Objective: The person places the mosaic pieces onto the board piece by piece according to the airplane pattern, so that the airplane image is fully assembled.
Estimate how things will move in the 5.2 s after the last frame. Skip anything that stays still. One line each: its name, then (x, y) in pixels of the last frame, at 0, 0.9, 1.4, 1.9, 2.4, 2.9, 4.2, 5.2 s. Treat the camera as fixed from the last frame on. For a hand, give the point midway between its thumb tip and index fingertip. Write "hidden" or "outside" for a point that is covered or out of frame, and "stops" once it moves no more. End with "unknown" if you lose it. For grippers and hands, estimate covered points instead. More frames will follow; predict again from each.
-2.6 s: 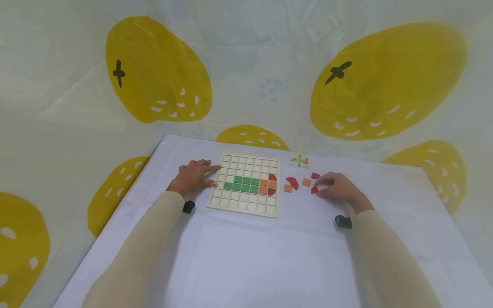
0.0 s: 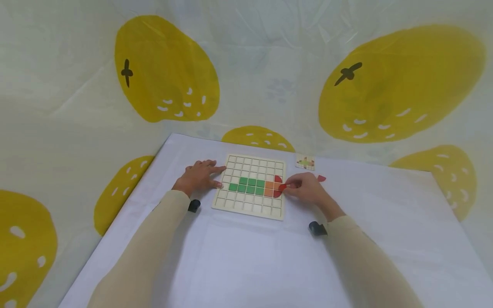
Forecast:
red quarter-circle mosaic piece: (283, 187) (256, 182) (246, 181) (241, 181) (237, 180) stops
right hand: (289, 188) (262, 184) (252, 184) (247, 182) (243, 181) (241, 181) (265, 178) (325, 180)

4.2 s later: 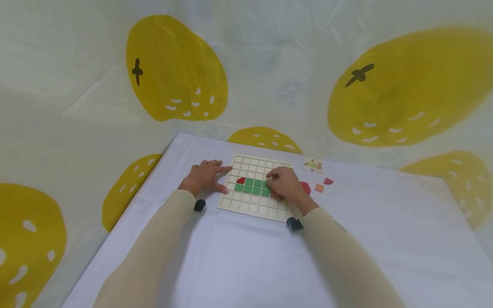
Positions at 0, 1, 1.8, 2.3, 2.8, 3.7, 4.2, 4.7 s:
red quarter-circle mosaic piece: (328, 181) (327, 180) (328, 183) (327, 185) (322, 184) (298, 185) (284, 186) (272, 188)
right hand: (271, 180) (332, 183) (334, 184) (335, 188) (329, 187) (303, 189) (290, 189) (278, 192)

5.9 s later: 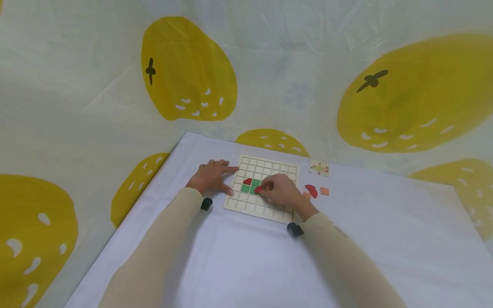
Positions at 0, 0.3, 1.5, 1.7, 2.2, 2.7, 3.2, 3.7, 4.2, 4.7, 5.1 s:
red quarter-circle mosaic piece: (260, 189) (254, 189) (241, 187) stops
right hand: (264, 192) (259, 191) (248, 189) (246, 189) (243, 188) (243, 188) (241, 188) (256, 184) (292, 182) (318, 186) (329, 189)

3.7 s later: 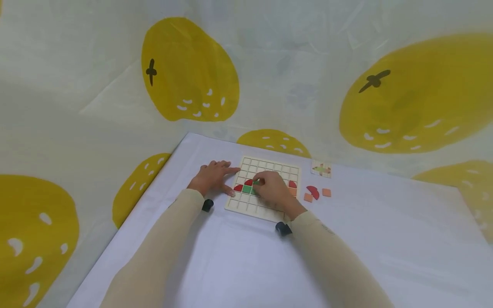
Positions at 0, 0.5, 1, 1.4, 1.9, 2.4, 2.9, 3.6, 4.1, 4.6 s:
right hand: (257, 185) (293, 183) (320, 187) (331, 190) (340, 193) (336, 192) (335, 192) (335, 195) (331, 195) (326, 194)

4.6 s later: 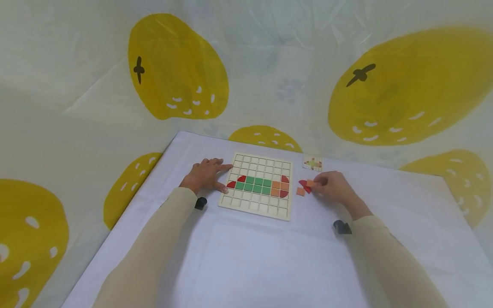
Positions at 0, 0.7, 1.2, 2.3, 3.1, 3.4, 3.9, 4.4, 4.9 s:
orange square mosaic piece: (310, 183) (302, 182) (296, 181) (281, 180) (272, 179) (268, 179) (266, 178) (263, 177) (262, 176)
right hand: (317, 188) (309, 186) (302, 185) (288, 182) (278, 181) (275, 180) (271, 179) stops

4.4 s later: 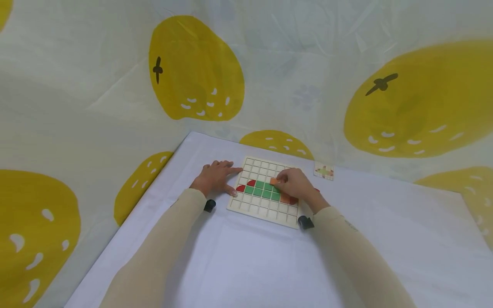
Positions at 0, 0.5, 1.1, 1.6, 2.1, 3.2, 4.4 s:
right hand: (280, 183) (279, 182) (277, 181) (276, 181) (276, 180) (326, 195) (320, 196)

